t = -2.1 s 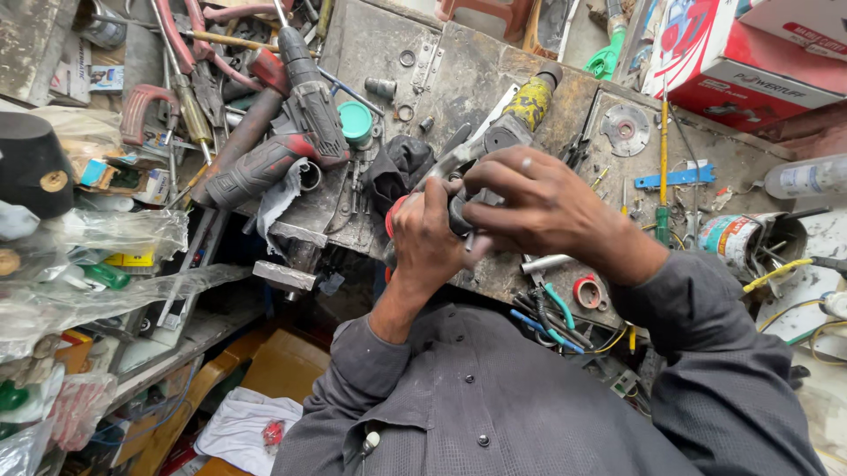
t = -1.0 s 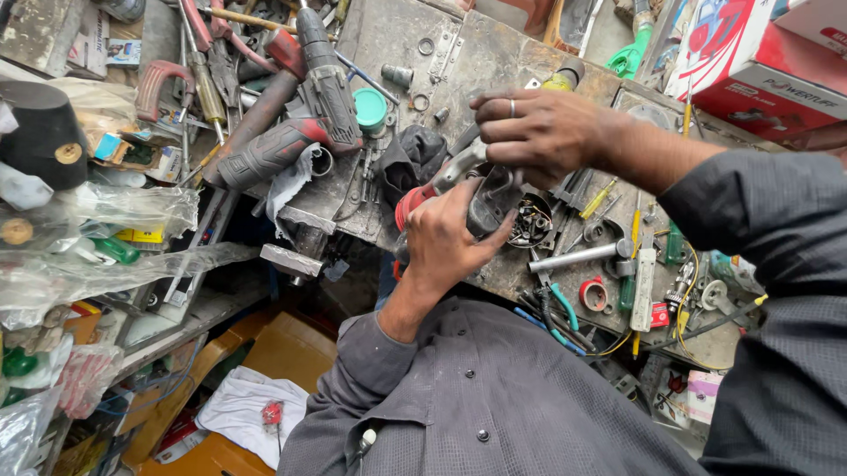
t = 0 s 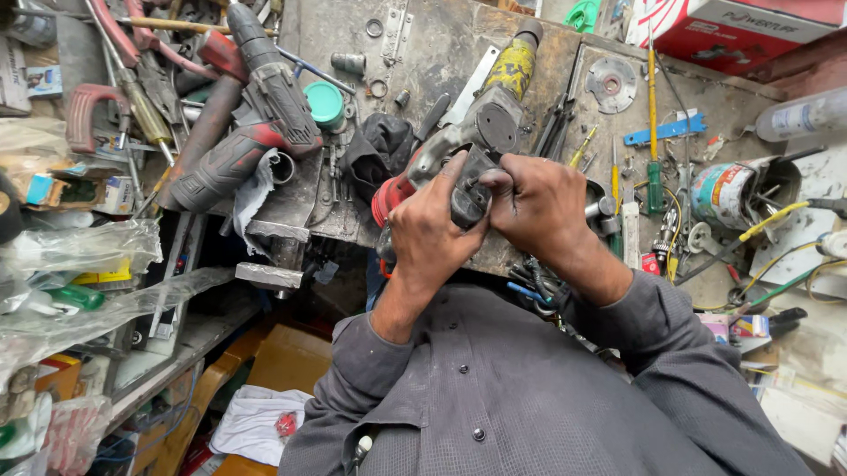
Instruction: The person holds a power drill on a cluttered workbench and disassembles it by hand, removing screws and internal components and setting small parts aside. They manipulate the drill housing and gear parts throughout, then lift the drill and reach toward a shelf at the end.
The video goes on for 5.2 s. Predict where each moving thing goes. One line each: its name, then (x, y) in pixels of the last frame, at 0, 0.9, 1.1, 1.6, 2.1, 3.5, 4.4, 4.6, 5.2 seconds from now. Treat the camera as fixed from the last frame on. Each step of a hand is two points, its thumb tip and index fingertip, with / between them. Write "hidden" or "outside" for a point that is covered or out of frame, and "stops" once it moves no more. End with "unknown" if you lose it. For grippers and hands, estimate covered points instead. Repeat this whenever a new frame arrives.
L-shaped hex key: (493, 211) (501, 255) (489, 252) stops
left hand: (487, 207)/(460, 150) (477, 194)/(444, 142) (476, 197)/(444, 144) (473, 197)/(442, 147) (473, 197)/(442, 147) (485, 200)/(450, 148) stops
right hand: (486, 176)/(504, 184) (500, 262)/(500, 253) (483, 253)/(488, 244) (504, 226)/(512, 214) (499, 207)/(509, 191) (499, 193)/(501, 184) (513, 189)/(512, 181) (522, 183)/(516, 174) (514, 190)/(517, 182)

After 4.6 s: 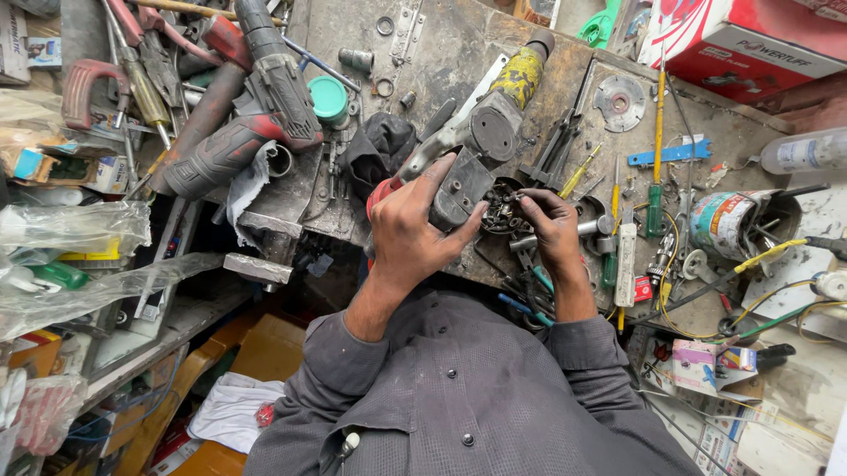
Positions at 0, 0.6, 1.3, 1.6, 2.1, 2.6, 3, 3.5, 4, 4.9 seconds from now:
small socket-head bolt: (517, 196) (508, 198) (476, 201) (472, 199) (473, 201) (480, 198) (476, 197) stops
right hand: (521, 194)/(516, 185) (513, 200)/(516, 193) (498, 203)/(493, 191) (491, 203)/(481, 190) (480, 204)/(488, 190) (489, 202)/(489, 184) (480, 202)/(494, 195) (479, 207)/(490, 187) (478, 201)/(482, 181) (480, 195)/(492, 181)

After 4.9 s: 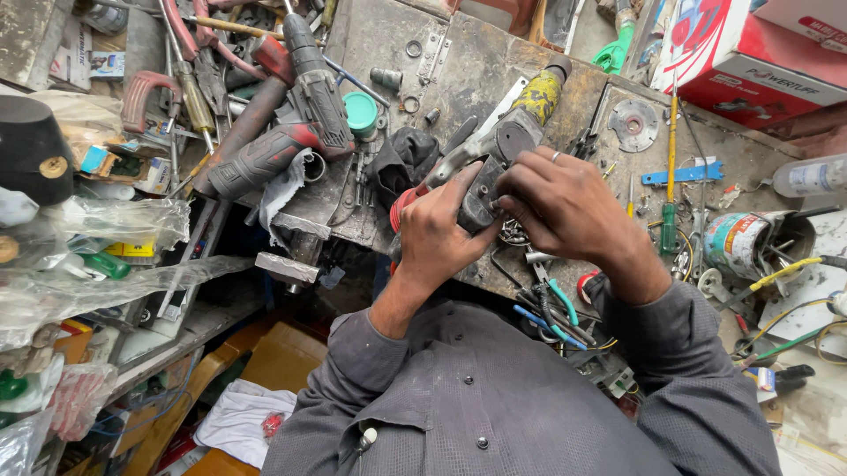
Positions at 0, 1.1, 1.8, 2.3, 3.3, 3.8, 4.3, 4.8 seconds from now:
round tin of screws: (515, 229) (524, 213) (524, 215) (522, 218) (724, 363) (680, 370) (720, 328) (726, 326)
small socket-head bolt: (495, 205) (494, 205) (494, 204) (492, 205) (463, 208) (454, 210) (470, 208) (480, 209)
left hand: (500, 216)/(478, 161) (504, 210)/(477, 160) (503, 211)/(475, 161) (502, 212)/(476, 164) (481, 213)/(460, 166) (472, 214)/(451, 169) (484, 213)/(462, 164) (491, 216)/(467, 166)
right hand: (502, 203)/(513, 191) (500, 241)/(496, 218) (494, 236)/(487, 225) (507, 256)/(514, 243) (671, 378)/(682, 384) (638, 381)/(647, 387) (694, 335)/(703, 337) (675, 363)/(686, 361)

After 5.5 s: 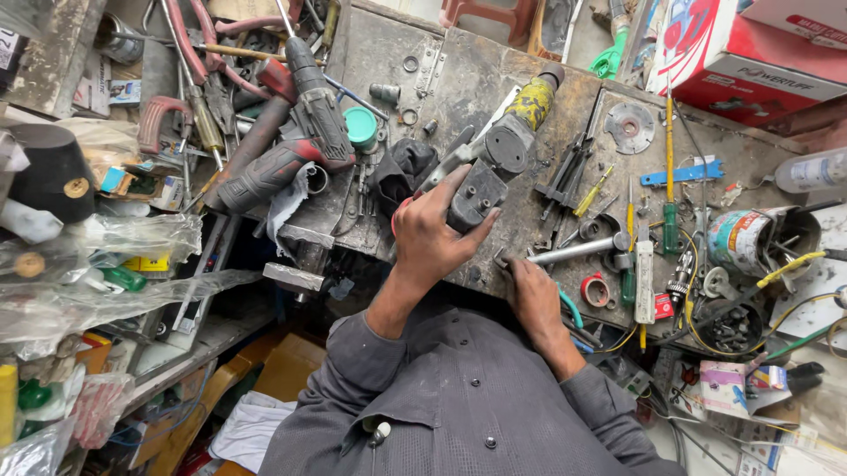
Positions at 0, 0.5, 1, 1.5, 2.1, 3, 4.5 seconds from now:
L-shaped hex key: (504, 264) (535, 210) (507, 204) (505, 213) (514, 213) (514, 191) hidden
left hand: (494, 214)/(465, 165) (500, 217)/(471, 167) (505, 218)/(477, 168) (506, 218)/(478, 171) (499, 221)/(472, 172) (506, 215)/(478, 166) (503, 228)/(483, 171)
right hand: (505, 273)/(505, 256) (538, 210)/(536, 201) (512, 200)/(506, 189) (512, 211)/(507, 195) (505, 286)/(505, 230) (505, 146)/(496, 148) (480, 243)/(508, 217)

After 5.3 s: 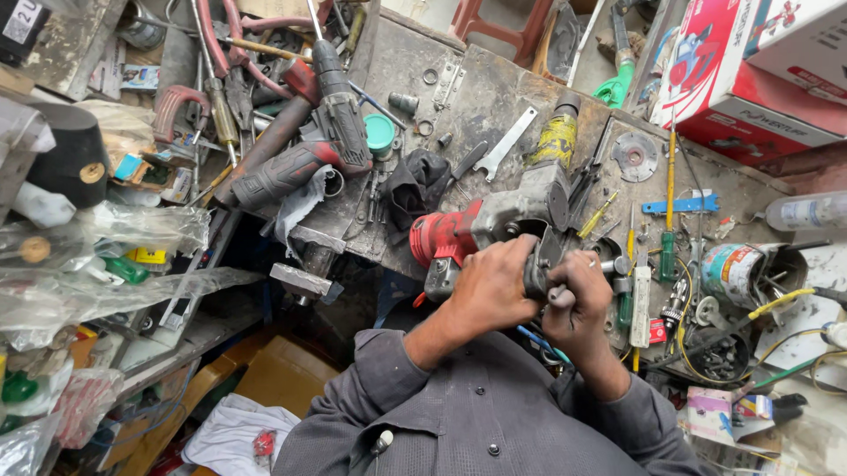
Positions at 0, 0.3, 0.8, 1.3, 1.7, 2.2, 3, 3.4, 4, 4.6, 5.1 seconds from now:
red and grey rotary hammer drill with yellow collar: (519, 212) (529, 239) (533, 247) (512, 212) (501, 198) (502, 196) (508, 173) stops
L-shaped hex key: (556, 291) (584, 317) hidden hidden hidden hidden (599, 219) (578, 262) stops
small blue-handled screwdriver: hidden (478, 215) (478, 215) (478, 215) (478, 215) (478, 215) (478, 215) hidden hidden (488, 225) (652, 251)
left hand: (542, 293)/(534, 251) (545, 325)/(546, 300) (547, 336)/(551, 309) (522, 292)/(525, 261) (511, 271)/(503, 247) (509, 265)/(505, 240) (480, 233)/(478, 196) (471, 223)/(461, 196) stops
right hand: (552, 280)/(556, 282) (591, 301)/(584, 317) (595, 283)/(580, 306) (542, 263)/(528, 230) (538, 235)/(523, 222) (531, 230)/(519, 211) (591, 197)/(591, 226) (466, 217)/(477, 213) (471, 222)/(487, 217) (474, 221)/(487, 214) (640, 251)/(653, 251)

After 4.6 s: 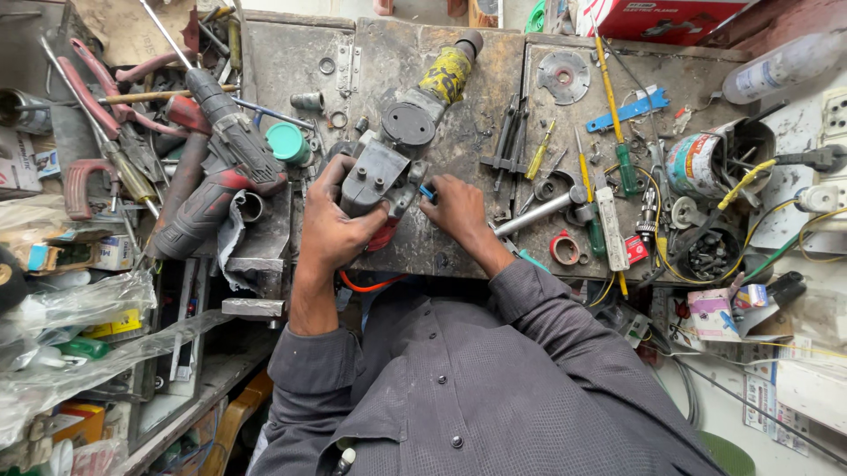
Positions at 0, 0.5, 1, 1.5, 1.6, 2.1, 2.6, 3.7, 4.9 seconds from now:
small blue-handled screwdriver: (426, 193) (596, 166) (607, 165) (607, 165) (607, 165) (607, 165) hidden hidden hidden
flat silver spanner: hidden hidden hidden hidden hidden (528, 169) (613, 171) stops
right hand: (414, 193)/(426, 182) (591, 169)/(605, 165) (547, 148)/(561, 143) (414, 143)/(423, 111) (417, 140)/(428, 114) (557, 197)/(557, 187) (610, 205)/(629, 198) (404, 193)/(412, 176) (547, 191)/(554, 179)

